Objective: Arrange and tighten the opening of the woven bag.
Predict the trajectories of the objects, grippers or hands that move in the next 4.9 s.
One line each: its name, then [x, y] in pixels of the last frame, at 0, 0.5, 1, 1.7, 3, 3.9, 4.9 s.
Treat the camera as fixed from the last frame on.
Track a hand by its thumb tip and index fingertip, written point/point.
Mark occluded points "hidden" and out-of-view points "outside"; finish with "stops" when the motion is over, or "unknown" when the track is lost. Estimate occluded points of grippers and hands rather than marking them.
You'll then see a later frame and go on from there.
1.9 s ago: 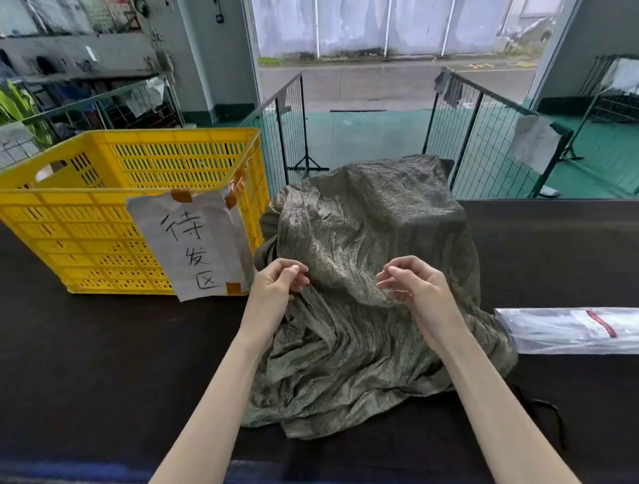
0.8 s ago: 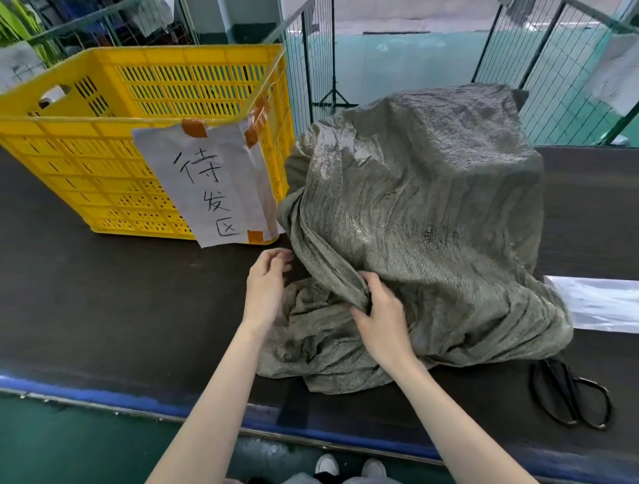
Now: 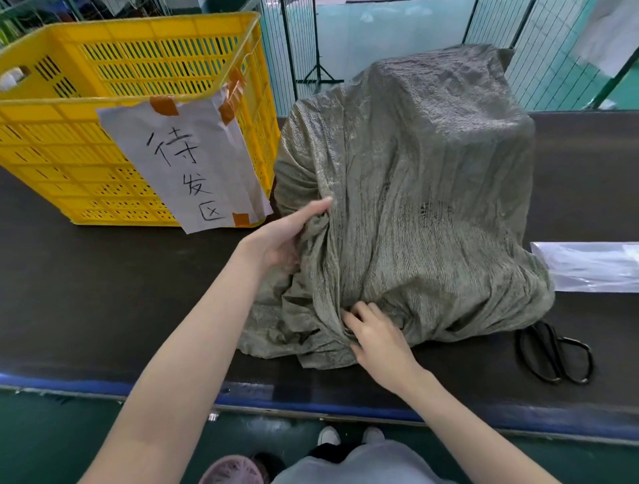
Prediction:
gray-green woven bag: [399, 210] [397, 226] [395, 231] [392, 232] [388, 237] [383, 238] [382, 241]
left hand: [336, 201]/[335, 226] [322, 250]/[329, 254] [312, 301]/[327, 308] [291, 242]/[312, 262] [374, 245]/[370, 242] [384, 252]/[384, 252] [380, 243]/[380, 240]
right hand: [355, 348]/[341, 314] [352, 349]/[336, 280] [351, 268]/[380, 237] [373, 283]/[369, 262] [413, 253]/[448, 236] [403, 265]/[415, 253] [413, 269]/[425, 269]

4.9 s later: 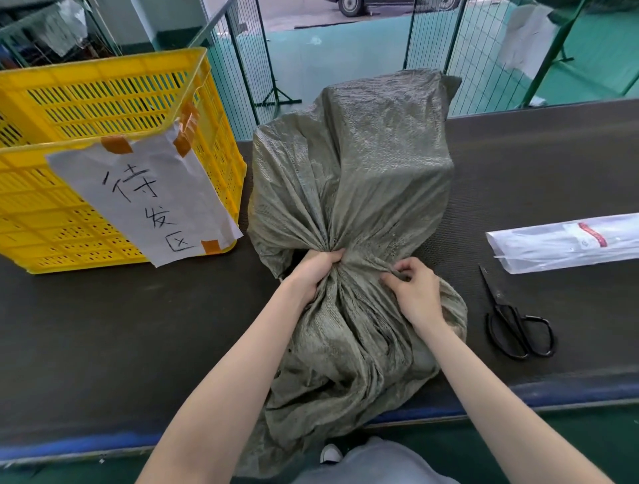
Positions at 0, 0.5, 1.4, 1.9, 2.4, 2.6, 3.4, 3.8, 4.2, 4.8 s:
left hand: [347, 251]/[348, 248] [360, 259]/[360, 267] [365, 261]/[358, 266] [378, 254]/[370, 259] [380, 273]/[379, 282] [369, 265]/[376, 268] [360, 263]/[369, 270] [370, 269]/[372, 268] [364, 265]/[366, 259] [364, 272]/[361, 254]
right hand: [380, 272]/[391, 270] [373, 287]/[380, 284] [391, 274]/[394, 273] [392, 277]/[393, 269] [364, 299]/[351, 282] [395, 284]/[385, 287] [363, 319]/[364, 305] [346, 319]/[357, 310] [357, 315]/[371, 312] [438, 276]/[430, 271]

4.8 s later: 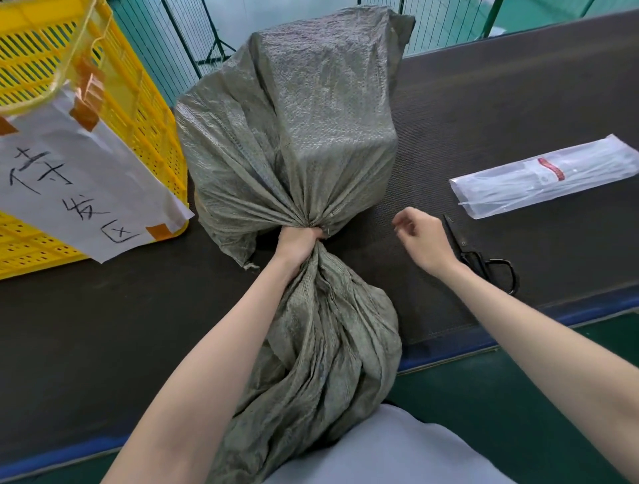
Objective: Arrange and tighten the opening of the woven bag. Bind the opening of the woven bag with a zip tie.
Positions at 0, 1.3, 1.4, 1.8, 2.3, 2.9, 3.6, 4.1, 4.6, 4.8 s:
white zip tie: hidden hidden hidden [437, 228] [415, 231] [420, 239] [428, 236] [333, 237] [337, 230] [328, 226]
left hand: [327, 237]/[322, 219] [317, 223]/[304, 208] [317, 223]/[303, 209] [322, 224]/[304, 212] [323, 228]/[310, 214] [326, 235]/[313, 221] [328, 235]/[316, 221] [321, 231]/[311, 229] [300, 226]/[289, 224] [259, 230]/[267, 238]
right hand: [403, 231]/[394, 227] [459, 208]/[458, 206] [445, 200]/[439, 196] [373, 255]/[371, 253] [437, 225]/[436, 230] [426, 225]/[420, 225] [383, 244]/[383, 246] [327, 244]/[322, 243] [337, 232]/[342, 232] [330, 229]/[339, 228]

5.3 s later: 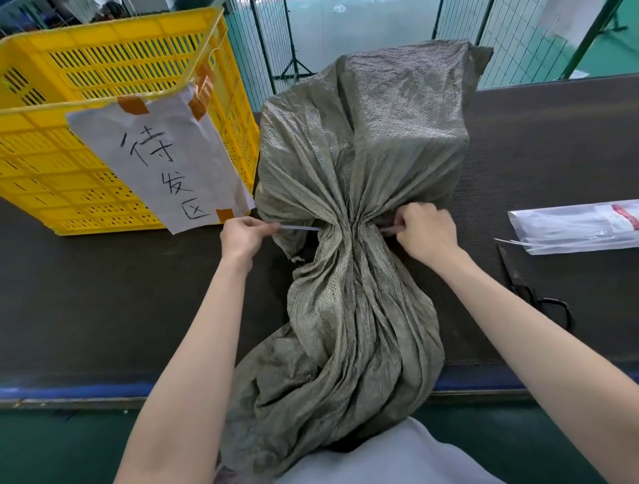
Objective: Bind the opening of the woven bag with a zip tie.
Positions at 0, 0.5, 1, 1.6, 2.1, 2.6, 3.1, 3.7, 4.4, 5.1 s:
white zip tie: [321, 230] [322, 219] [334, 188] [347, 176] [352, 174] [354, 173] [367, 177] [355, 183] [372, 191] [386, 200]
left hand: [282, 223]/[270, 230] [279, 194]/[260, 187] [336, 171]/[331, 173] [339, 179]/[342, 182] [343, 176]/[344, 180] [348, 173]/[348, 178] [365, 172]/[367, 174] [343, 181]/[347, 183] [356, 197]/[357, 198] [359, 208]/[359, 208]
right hand: [397, 225]/[400, 224] [393, 212]/[393, 210] [364, 184]/[366, 186] [375, 169]/[367, 173] [372, 168]/[368, 177] [360, 175]/[361, 177] [384, 168]/[382, 177] [412, 172]/[409, 174] [379, 172]/[378, 202] [393, 186]/[389, 212]

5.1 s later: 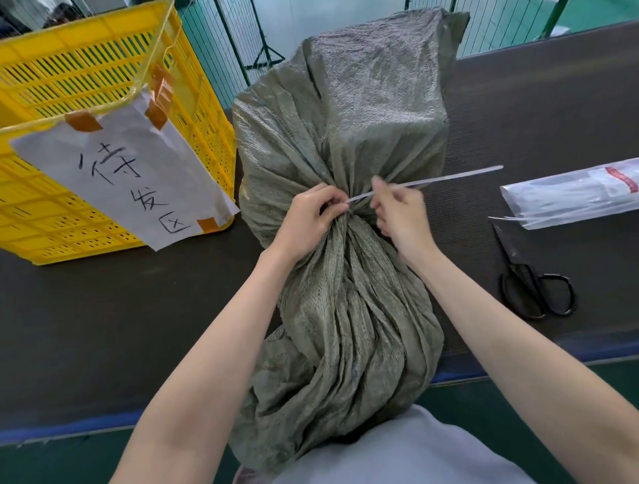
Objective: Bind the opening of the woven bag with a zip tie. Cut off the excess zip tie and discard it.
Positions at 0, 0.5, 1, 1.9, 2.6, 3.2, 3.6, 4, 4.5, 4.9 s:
white zip tie: [371, 194] [374, 196] [371, 189] [358, 187] [354, 176] [317, 201] [310, 204] [310, 216] [314, 217] [334, 213]
black scissors: [526, 279] [526, 279] [526, 279] [521, 269] [495, 268] [402, 241] [380, 229] [368, 221] [366, 223] [397, 234]
left hand: [344, 204]/[344, 204] [345, 208]/[342, 208] [339, 210]/[338, 212] [336, 216]/[335, 217] [336, 216]/[336, 218] [293, 186]/[300, 189] [265, 195]/[271, 194] [263, 219]/[269, 219] [261, 229]/[268, 227] [238, 244]/[245, 240]
right hand: [377, 178]/[376, 207] [385, 179]/[384, 212] [376, 196]/[379, 209] [518, 293]/[529, 282] [495, 289]/[508, 269] [405, 267]/[422, 245] [382, 251]/[402, 221] [370, 244]/[393, 213] [371, 240]/[402, 218] [391, 247]/[422, 235]

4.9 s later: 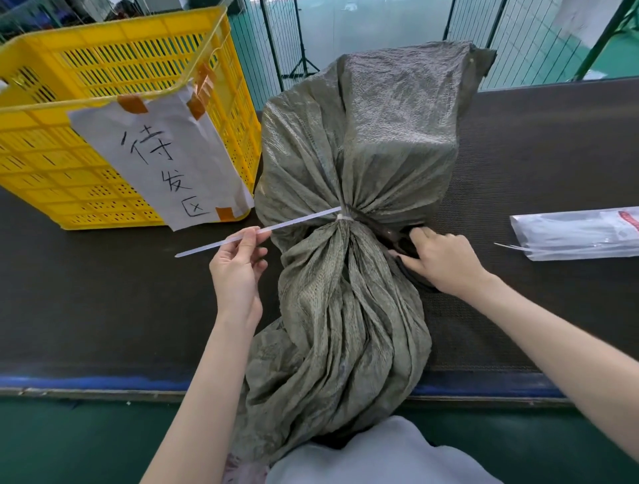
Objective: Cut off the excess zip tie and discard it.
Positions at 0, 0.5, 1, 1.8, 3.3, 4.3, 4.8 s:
black scissors: [399, 242] [468, 282] [468, 283] [474, 289] stops
white zip tie tail piece: [260, 232] [314, 252] [333, 261] [166, 458] outside hidden hidden
left hand: [250, 231]/[257, 227] [312, 246]/[317, 248] [331, 257]/[336, 258] [167, 447]/[176, 448] outside outside outside
right hand: [392, 255]/[424, 249] [466, 284]/[484, 300] [473, 305]/[469, 293] [250, 438]/[267, 457] [238, 480]/[246, 481] outside outside

